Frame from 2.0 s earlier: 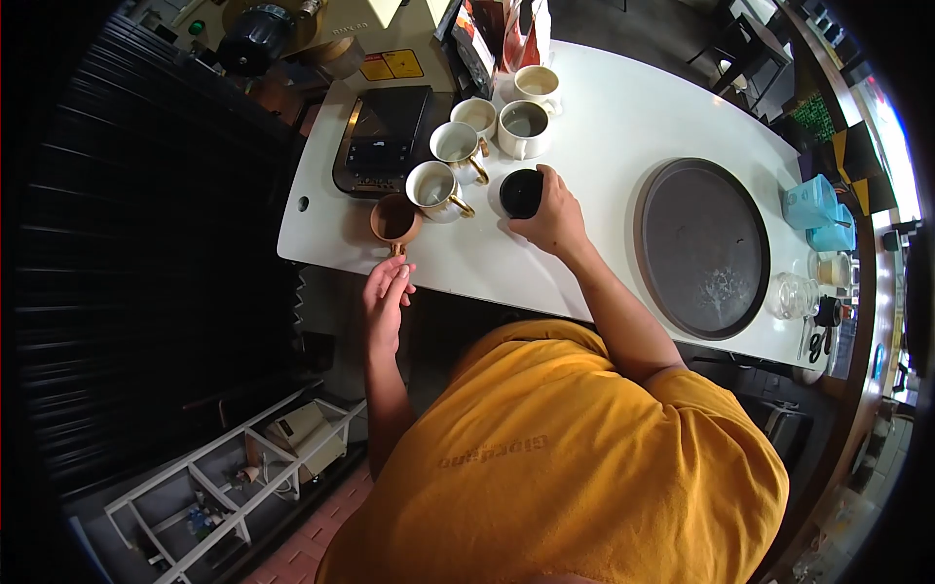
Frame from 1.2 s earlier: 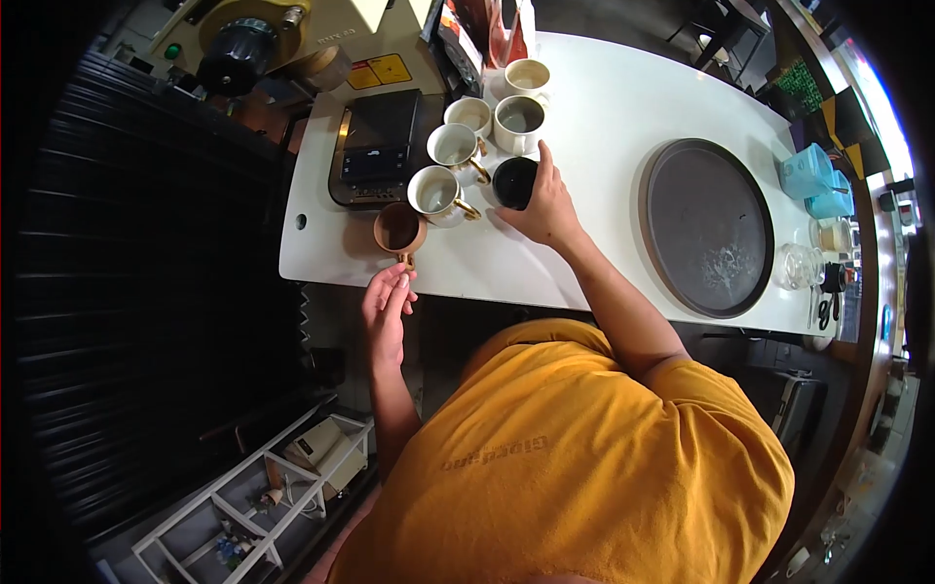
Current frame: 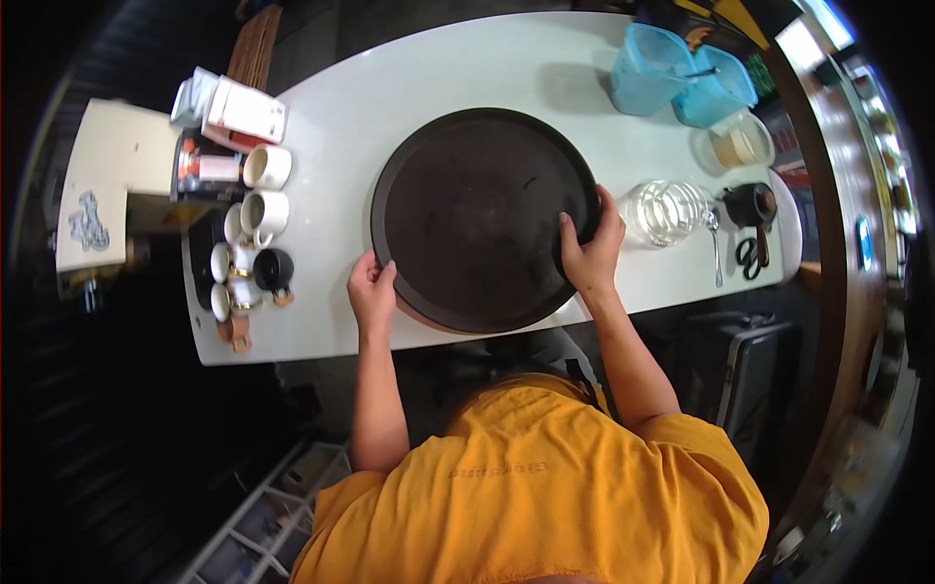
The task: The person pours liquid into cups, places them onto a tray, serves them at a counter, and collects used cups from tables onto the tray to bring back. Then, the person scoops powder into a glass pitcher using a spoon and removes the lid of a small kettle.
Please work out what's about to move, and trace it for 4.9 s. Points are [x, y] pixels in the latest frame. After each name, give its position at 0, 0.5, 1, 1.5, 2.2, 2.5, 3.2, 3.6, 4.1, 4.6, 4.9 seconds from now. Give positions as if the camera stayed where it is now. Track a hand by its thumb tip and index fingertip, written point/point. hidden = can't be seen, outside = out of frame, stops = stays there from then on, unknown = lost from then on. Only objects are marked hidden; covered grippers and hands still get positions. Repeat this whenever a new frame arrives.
round dark brown tray: [486, 220] [396, 362] [440, 564] [436, 554] [450, 558] stops
left hand: [391, 264]/[380, 249] [375, 451]/[352, 444] outside [478, 576]/[484, 570] [488, 572]/[490, 565] [488, 576]/[491, 568] outside/[497, 575] outside outside [401, 582]/[418, 582] [391, 512]/[399, 511]
right hand: [561, 223]/[599, 189] [495, 357]/[518, 318] [427, 552]/[403, 550] [396, 557]/[383, 556] [411, 572]/[401, 572] [417, 574]/[406, 573] [421, 575]/[406, 577] [383, 564]/[377, 565] [361, 527]/[354, 524] [414, 493]/[420, 487] [492, 406]/[495, 399]

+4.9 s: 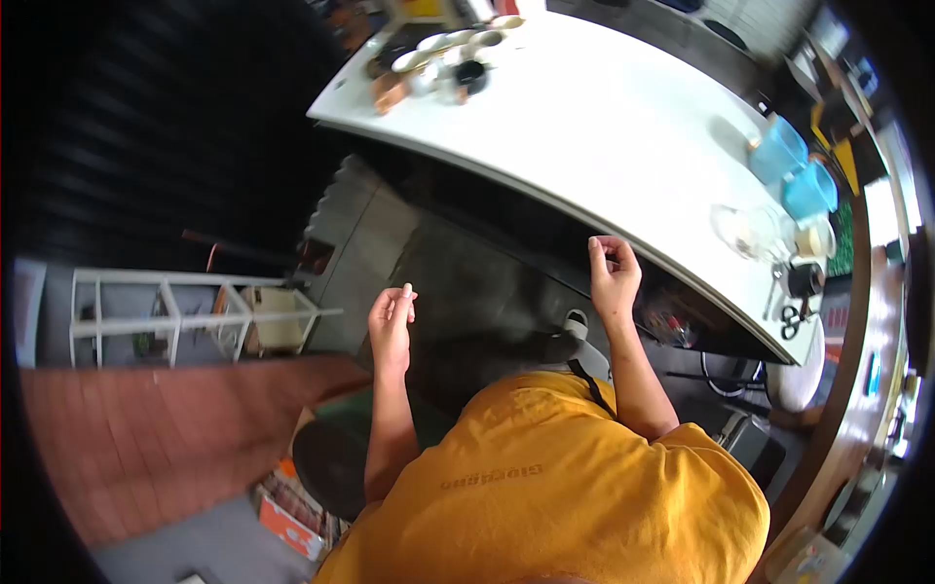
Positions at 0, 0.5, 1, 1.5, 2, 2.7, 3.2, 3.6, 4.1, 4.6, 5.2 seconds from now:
clear glass pitcher: [749, 232] [749, 232] [749, 232] [749, 232] [758, 231] [769, 225] [764, 227] [762, 224] [754, 216] [729, 199] [696, 166]
left hand: [407, 287]/[412, 297] [608, 154]/[605, 167] [609, 108]/[607, 121] [621, 115]/[620, 126] [726, 179]/[723, 190] [749, 201]/[746, 211] [770, 268]/[756, 269] [764, 247]/[751, 269] [746, 223]/[734, 246] [717, 197]/[704, 224] [680, 168]/[675, 192]
right hand: [595, 241]/[596, 242] [708, 212]/[710, 215] [746, 236]/[757, 242] [770, 249]/[797, 252] [785, 260]/[783, 260] [798, 261]/[796, 263] [825, 291]/[824, 291] [834, 290]/[832, 291] [827, 269]/[825, 269] [823, 238]/[821, 239] [801, 144]/[803, 151]

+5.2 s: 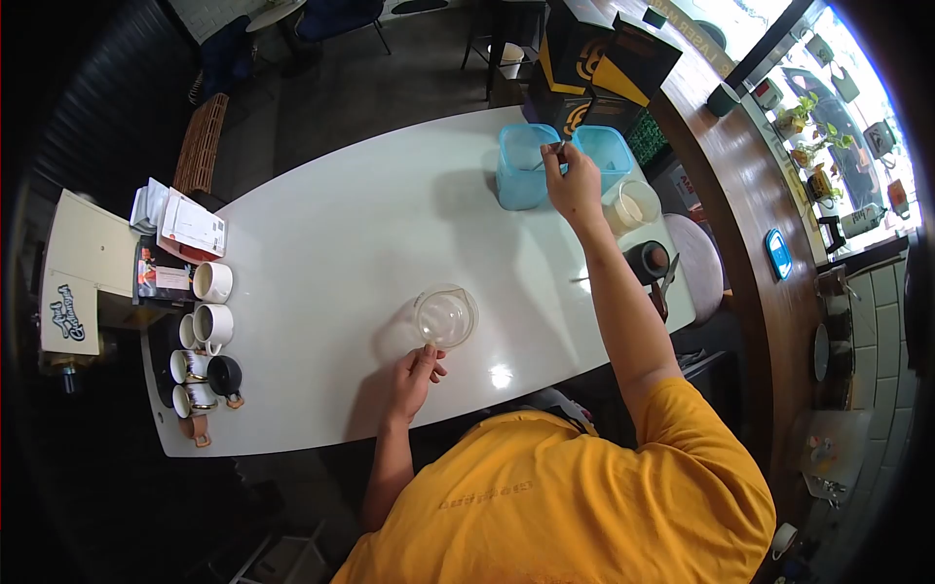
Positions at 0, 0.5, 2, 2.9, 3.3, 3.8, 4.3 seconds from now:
clear glass pitcher: [444, 317] [469, 297] [552, 284] [558, 275] [564, 268] [556, 276] [556, 281]
long metal spoon: [546, 158] [602, 147] [684, 207] [689, 210] [653, 246] [695, 221] [673, 217]
left hand: [429, 345]/[445, 358] [453, 323]/[468, 340] [531, 304]/[536, 331] [539, 291]/[545, 319] [550, 283]/[551, 310] [543, 296]/[546, 316] [540, 302]/[545, 323]
right hand: [545, 151]/[552, 150] [641, 148]/[632, 145] [717, 204]/[708, 204] [728, 215]/[717, 212] [702, 252]/[691, 248] [731, 242]/[722, 235] [699, 218]/[695, 217]

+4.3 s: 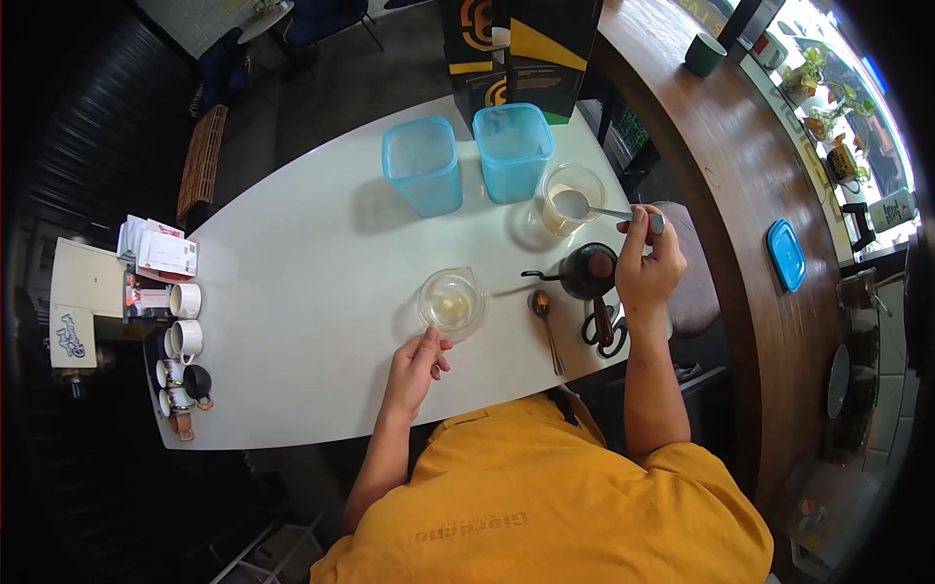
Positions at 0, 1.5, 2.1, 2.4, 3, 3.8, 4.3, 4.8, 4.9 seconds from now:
clear glass pitcher: [451, 302] [454, 295] [451, 302] [453, 304] [451, 302] [456, 302] [448, 313] [460, 320] [459, 319]
long metal spoon: [608, 212] [644, 211] [607, 214] [608, 210] [618, 210] [568, 259] [621, 217] stops
right hand: [640, 212]/[635, 210] [699, 249]/[690, 233] [639, 219]/[636, 217] [643, 212]/[639, 210] [661, 220]/[652, 216] [623, 301]/[621, 291] [661, 227]/[654, 224] [634, 240]/[636, 233] [624, 258]/[631, 250]

